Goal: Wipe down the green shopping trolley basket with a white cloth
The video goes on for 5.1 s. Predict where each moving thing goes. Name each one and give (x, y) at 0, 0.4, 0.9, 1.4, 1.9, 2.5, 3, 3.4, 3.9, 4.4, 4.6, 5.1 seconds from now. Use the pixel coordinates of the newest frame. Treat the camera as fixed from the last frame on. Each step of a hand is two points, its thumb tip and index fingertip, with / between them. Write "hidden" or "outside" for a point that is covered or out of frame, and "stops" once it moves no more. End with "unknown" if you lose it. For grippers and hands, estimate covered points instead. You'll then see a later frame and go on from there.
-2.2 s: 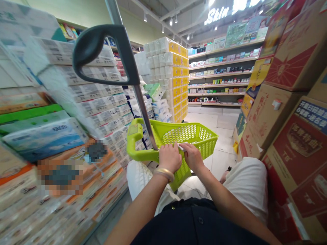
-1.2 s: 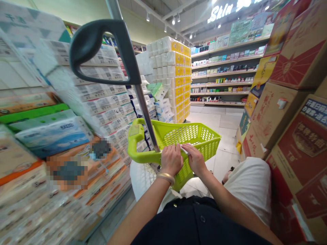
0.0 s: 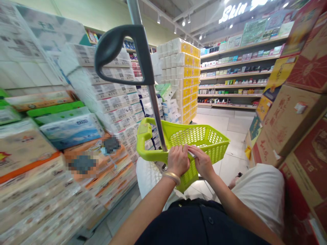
small white cloth: (191, 152) (190, 152) (192, 150) (195, 149) (198, 149) (190, 149) (193, 151) (195, 153) (200, 154) (205, 151) (198, 153) (197, 153)
left hand: (186, 157)/(187, 148) (186, 157)/(187, 148) (186, 157)/(186, 153) (186, 157)/(186, 154) (185, 157)/(185, 154) (186, 158)/(186, 153) (190, 160)/(189, 154) (193, 163)/(192, 155) stops
right hand: (197, 155)/(188, 148) (197, 155)/(188, 148) (200, 155)/(190, 147) (202, 155)/(192, 147) (202, 155)/(193, 147) (198, 155)/(189, 148) (200, 155)/(191, 148) (203, 156)/(194, 150) (206, 157)/(197, 150) (209, 156)/(200, 149) (206, 157)/(196, 150) (204, 156)/(195, 150)

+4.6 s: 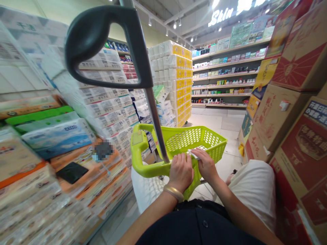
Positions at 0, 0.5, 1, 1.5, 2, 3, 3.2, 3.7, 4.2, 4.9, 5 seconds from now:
small white cloth: (193, 154) (192, 154) (195, 151) (195, 152) (199, 152) (203, 152) (207, 151) (202, 152) (200, 153) (203, 152) (209, 151)
left hand: (190, 166)/(189, 157) (189, 166)/(189, 157) (181, 160)/(182, 155) (187, 160)/(187, 152) (188, 166)/(190, 153) stops
right hand: (200, 157)/(191, 151) (199, 157)/(190, 151) (202, 155)/(193, 148) (202, 157)/(194, 150) (206, 157)/(197, 150) (209, 157)/(200, 150) (210, 157)/(202, 149) (207, 157)/(198, 150) (206, 157)/(197, 151) (209, 157)/(200, 150) (212, 156)/(204, 149)

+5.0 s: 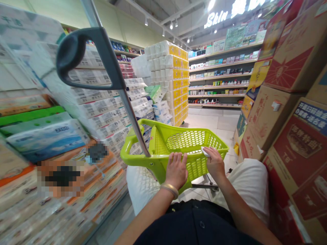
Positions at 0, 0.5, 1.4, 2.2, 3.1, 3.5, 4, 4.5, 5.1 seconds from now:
small white cloth: (205, 151) (199, 153) (195, 153) (198, 153) (196, 153) (198, 153) (193, 154) (204, 150) (212, 150)
left hand: (185, 168)/(186, 154) (185, 168)/(186, 154) (184, 168)/(186, 154) (185, 169)/(187, 154) (184, 168)/(187, 154) (185, 167)/(187, 154) (186, 166)/(187, 154) (182, 164)/(184, 152) (179, 159)/(179, 147)
right hand: (208, 156)/(200, 149) (204, 157)/(195, 151) (201, 158)/(192, 151) (202, 157)/(193, 151) (201, 158)/(192, 151) (202, 158)/(193, 151) (199, 158)/(190, 152) (210, 156)/(202, 149) (216, 156)/(209, 148)

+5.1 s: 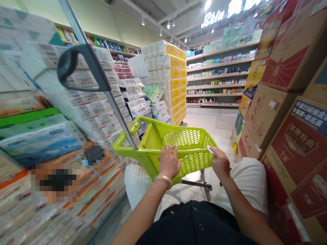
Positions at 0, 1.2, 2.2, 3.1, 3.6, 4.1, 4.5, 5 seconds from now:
small white cloth: (211, 150) (213, 152) (206, 161) (212, 160) (206, 160) (201, 160) (194, 160) (197, 160)
left hand: (178, 160)/(178, 148) (184, 167)/(186, 153) (185, 171)/(189, 158) (184, 169)/(187, 155) (183, 167)/(186, 155) (185, 167)/(187, 155) (186, 167)/(188, 155) (187, 169)/(189, 155)
right hand: (215, 157)/(208, 148) (217, 158)/(211, 150) (207, 163)/(201, 157) (216, 164)/(208, 155) (213, 165)/(203, 155) (208, 164)/(198, 155) (203, 165)/(192, 156) (205, 166)/(196, 157)

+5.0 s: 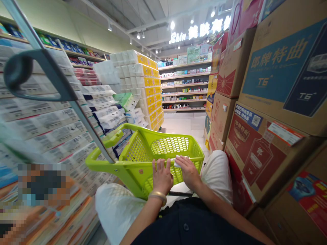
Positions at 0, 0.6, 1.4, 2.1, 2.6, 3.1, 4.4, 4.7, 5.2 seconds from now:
small white cloth: (177, 163) (183, 162) (178, 164) (191, 158) (190, 158) (191, 158) (186, 160) (180, 162) (180, 162)
right hand: (185, 166)/(175, 159) (188, 164)/(180, 158) (185, 166)/(176, 160) (194, 161)/(186, 155) (193, 161)/(185, 156) (194, 160)/(186, 156) (191, 162)/(183, 157) (187, 164)/(178, 160) (186, 164)/(178, 160)

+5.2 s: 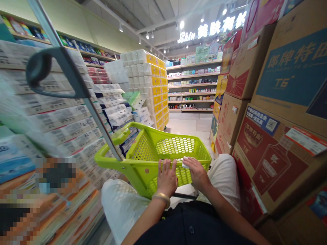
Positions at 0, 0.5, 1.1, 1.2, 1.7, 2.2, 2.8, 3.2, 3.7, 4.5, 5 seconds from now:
green shopping trolley: (162, 154) (163, 154) (163, 154) (163, 154) (163, 154) (162, 153) (163, 148) (166, 148) (168, 147) (172, 145) (171, 145)
small white cloth: (185, 163) (187, 163) (190, 162) (197, 160) (199, 160) (201, 158) (195, 159) (183, 168) (191, 163) (176, 169) (176, 170)
left hand: (174, 175)/(176, 160) (174, 175)/(176, 160) (174, 175)/(176, 160) (174, 175)/(176, 160) (174, 176)/(176, 160) (173, 173)/(175, 158) (166, 165)/(168, 151) (175, 174)/(171, 154) (172, 179)/(172, 163) (170, 174)/(171, 162) (171, 174)/(171, 162)
right hand: (192, 166)/(183, 161) (193, 165)/(184, 161) (195, 165)/(187, 159) (201, 163)/(193, 157) (202, 163)/(194, 157) (204, 161)/(197, 157) (199, 162)/(192, 157) (188, 171)/(180, 165) (195, 167)/(187, 162) (184, 170)/(175, 167) (183, 172)/(174, 168)

